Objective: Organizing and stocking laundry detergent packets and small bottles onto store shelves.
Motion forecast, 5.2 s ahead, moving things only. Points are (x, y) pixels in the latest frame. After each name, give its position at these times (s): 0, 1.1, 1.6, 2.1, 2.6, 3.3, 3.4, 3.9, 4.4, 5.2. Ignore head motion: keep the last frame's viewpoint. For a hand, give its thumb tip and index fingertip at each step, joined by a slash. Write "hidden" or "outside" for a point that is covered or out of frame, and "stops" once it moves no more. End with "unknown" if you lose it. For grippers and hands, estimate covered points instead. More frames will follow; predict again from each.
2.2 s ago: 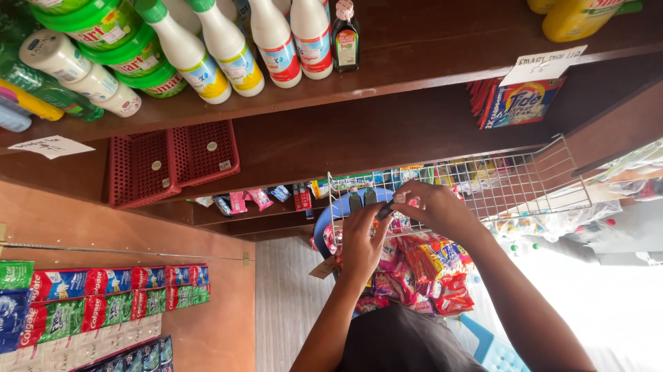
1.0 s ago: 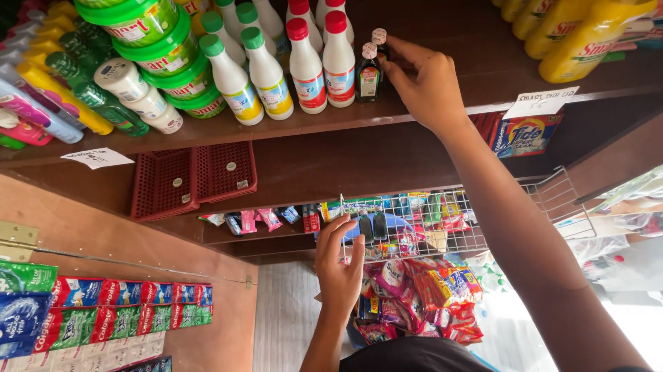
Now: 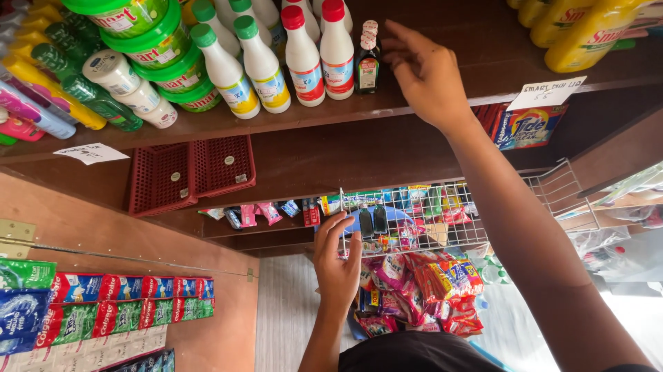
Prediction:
small dark bottle with pink cap: (380, 219) (380, 219) (380, 219) (380, 219) (380, 219) (381, 212) (387, 212) (402, 210) (431, 81) (381, 42)
left hand: (358, 234)/(353, 220) (411, 133)/(375, 95) (411, 135)/(381, 99) (409, 138)/(382, 102) (376, 203)/(365, 188) (390, 227)/(376, 205) (386, 226)/(378, 206) (404, 221)/(398, 184) (403, 161)/(382, 125) (392, 140)/(386, 115)
right hand: (398, 60)/(390, 21) (381, 64)/(371, 42) (380, 67)/(369, 42) (385, 68)/(375, 38) (426, 175)/(424, 162) (410, 231)/(406, 223) (413, 231)/(409, 222) (407, 224)/(408, 203) (429, 100)/(437, 76) (385, 68)/(389, 29)

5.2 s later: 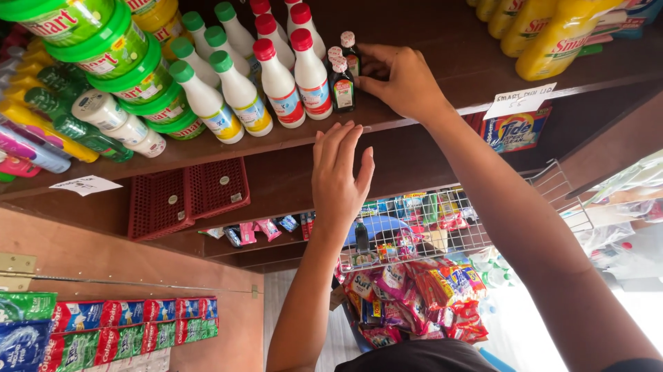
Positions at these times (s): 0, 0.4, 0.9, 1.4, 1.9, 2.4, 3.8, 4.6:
left hand: (369, 150)/(359, 127) (366, 143)/(346, 114) (378, 142)/(352, 115) (375, 142)/(357, 117) (372, 142)/(357, 120) (327, 40)/(330, 33) (323, 42)/(324, 39) unknown
right hand: (359, 82)/(359, 46) (367, 80)/(359, 51) (368, 87)/(356, 50) (369, 92)/(354, 49) (370, 80)/(357, 45) (364, 76)/(354, 51) (369, 78)/(360, 54) (375, 73)/(366, 57)

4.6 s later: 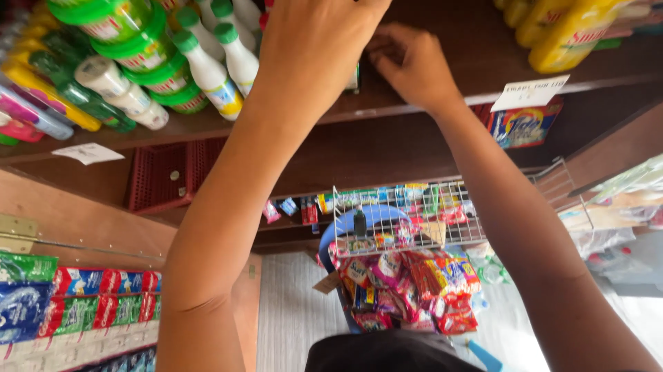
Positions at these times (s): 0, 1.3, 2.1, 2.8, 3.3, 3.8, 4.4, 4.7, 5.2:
small dark bottle with pink cap: (359, 222) (376, 211) (405, 81) (364, 25) (356, 19) (348, 7) (347, 10) hidden hidden
right hand: (380, 54)/(372, 37) (381, 224)/(381, 211) (403, 101)/(414, 81) (366, 36)/(374, 14) (371, 56)/outside (370, 60)/(356, 2) (377, 55)/(362, 9) (411, 95)/(410, 77) (397, 231)/(388, 235)

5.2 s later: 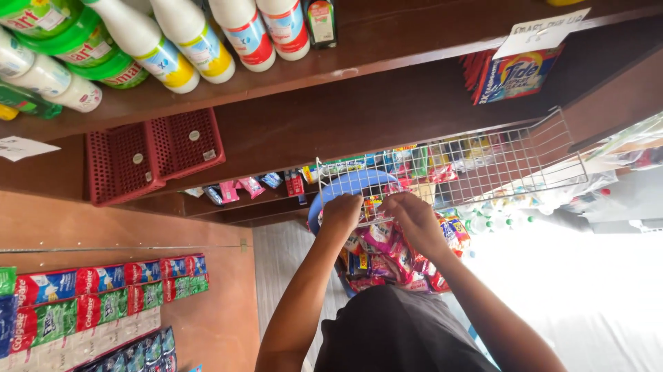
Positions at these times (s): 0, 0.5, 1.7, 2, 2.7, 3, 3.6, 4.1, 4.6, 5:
small green bottle with yellow cap: hidden hidden outside outside outside outside outside (360, 2) (361, 9) (362, 7)
left hand: (354, 208)/(355, 207) (352, 211)/(354, 206) (378, 99)/(364, 66) (369, 95)/(358, 61) (368, 94)/(359, 68) (370, 96)/(361, 75) (367, 93)/(358, 64) (366, 89)/(346, 51) stops
right hand: (392, 202)/(383, 206) (387, 210)/(382, 209) outside outside outside outside outside (373, 20)/outside (372, 27)/outside (370, 27)/outside

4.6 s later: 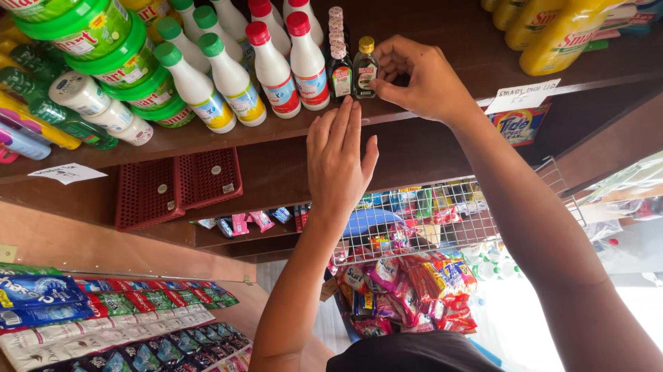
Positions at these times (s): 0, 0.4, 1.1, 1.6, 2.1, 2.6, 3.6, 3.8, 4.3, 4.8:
bunch of orange Tide detergent packets: (444, 277) (444, 277) (444, 277) (444, 277) (444, 277) (444, 277) (452, 270) (448, 275) (475, 285) (467, 276)
left hand: (371, 136)/(354, 103) (372, 137)/(355, 102) (371, 138)/(356, 104) (376, 150)/(360, 109) (423, 280)/(425, 265) (442, 309)/(435, 294) (444, 278)/(437, 261) (438, 284)/(432, 269) (452, 332)/(448, 291) (428, 289)/(418, 253)
right hand: (373, 84)/(378, 60) (372, 84)/(376, 59) (369, 89)/(376, 64) (398, 116)/(410, 80) (452, 280)/(453, 275) (489, 308)/(486, 300) (486, 295)/(475, 291) (485, 284)/(465, 281) (511, 289)/(487, 266) (513, 291)/(501, 261)

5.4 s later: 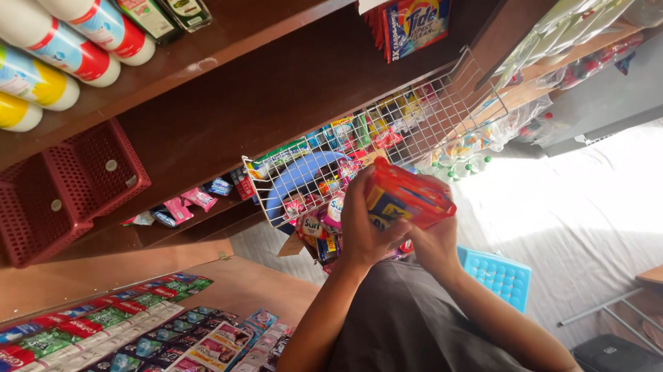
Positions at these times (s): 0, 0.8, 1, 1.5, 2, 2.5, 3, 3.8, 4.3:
bunch of orange Tide detergent packets: (407, 198) (402, 199) (399, 178) (345, 128) (325, 82) (325, 84) (330, 66) (318, 49) (310, 38)
left hand: (408, 228)/(365, 169) (324, 196)/(348, 177) (338, 224)/(345, 175) (327, 156)/(301, 134) (306, 103)/(282, 80) (311, 107)/(269, 66) (340, 84)/(328, 36) (345, 8)/outside (359, 78)/(343, 45)
right hand: (402, 216)/(420, 178) (447, 182)/(423, 166) (460, 164)/(425, 147) (376, 135)/(383, 106) (351, 83)/(364, 60) (353, 97)/(365, 51) (355, 83)/(372, 47) (368, 83)/(376, 63) (364, 94)/(370, 76)

